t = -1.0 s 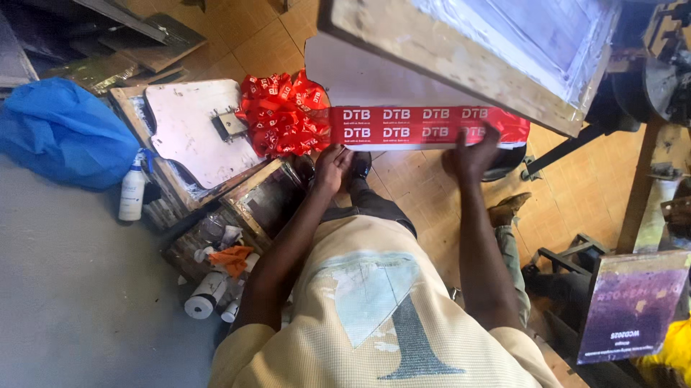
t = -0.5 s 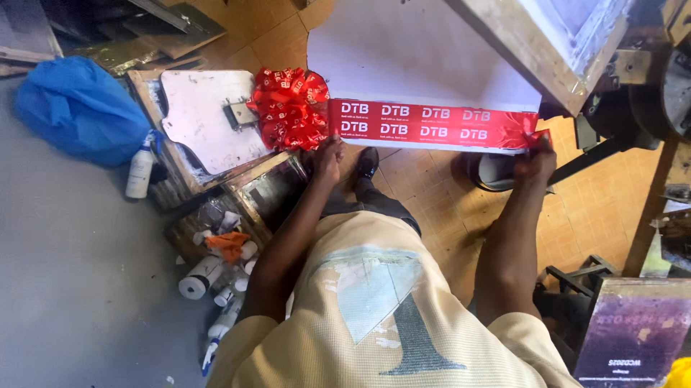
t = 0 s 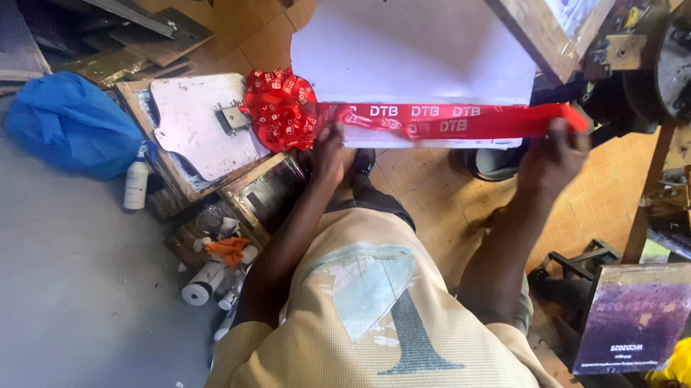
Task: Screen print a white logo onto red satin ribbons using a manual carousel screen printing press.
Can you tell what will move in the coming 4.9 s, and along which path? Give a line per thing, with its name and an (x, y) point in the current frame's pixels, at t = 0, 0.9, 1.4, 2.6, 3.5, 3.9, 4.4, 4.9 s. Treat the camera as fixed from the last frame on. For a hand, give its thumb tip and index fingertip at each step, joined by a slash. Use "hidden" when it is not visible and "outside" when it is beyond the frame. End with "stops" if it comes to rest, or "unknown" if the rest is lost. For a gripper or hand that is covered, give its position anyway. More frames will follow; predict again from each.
red satin ribbon with white DTB logos: (448, 125) (362, 134) (351, 134) (348, 138) (376, 141) (420, 139) (422, 141) (428, 141)
left hand: (337, 125)/(341, 127) (197, 138)/(200, 140) (181, 145)/(184, 146) (189, 146)/(190, 147) (243, 132)/(236, 134) (366, 169)/(371, 149) (309, 116)/(316, 127) (329, 117)/(328, 126)
right hand: (555, 122)/(564, 119) (512, 134)/(515, 143) (511, 133)/(516, 145) (510, 134)/(516, 144) (494, 148)/(516, 151) (374, 165)/(375, 154) (523, 128)/(532, 130) (536, 113)/(514, 116)

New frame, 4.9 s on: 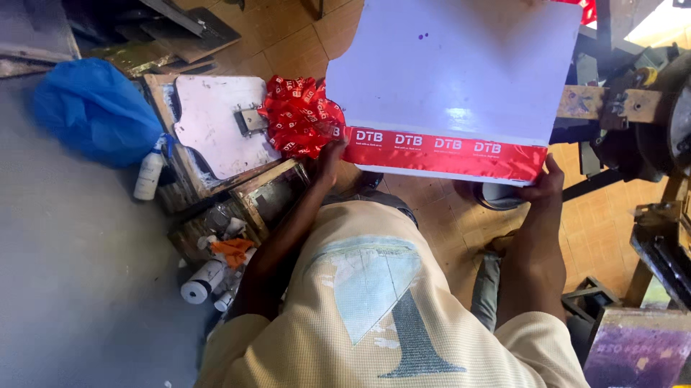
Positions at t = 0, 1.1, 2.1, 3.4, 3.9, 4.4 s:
red satin ribbon with white DTB logos: (441, 144) (461, 148) (380, 144) (370, 143) (374, 142) (429, 150)
left hand: (350, 133)/(347, 141) (358, 141)/(356, 141) (215, 132)/(212, 128) (196, 132)/(196, 127) (207, 133)/(201, 137) (379, 170)/(382, 146)
right hand: (548, 151)/(526, 151) (570, 169)/(588, 157) (538, 159)/(547, 165) (536, 161)/(541, 161) (536, 153)/(552, 167) (373, 176)/(386, 151)

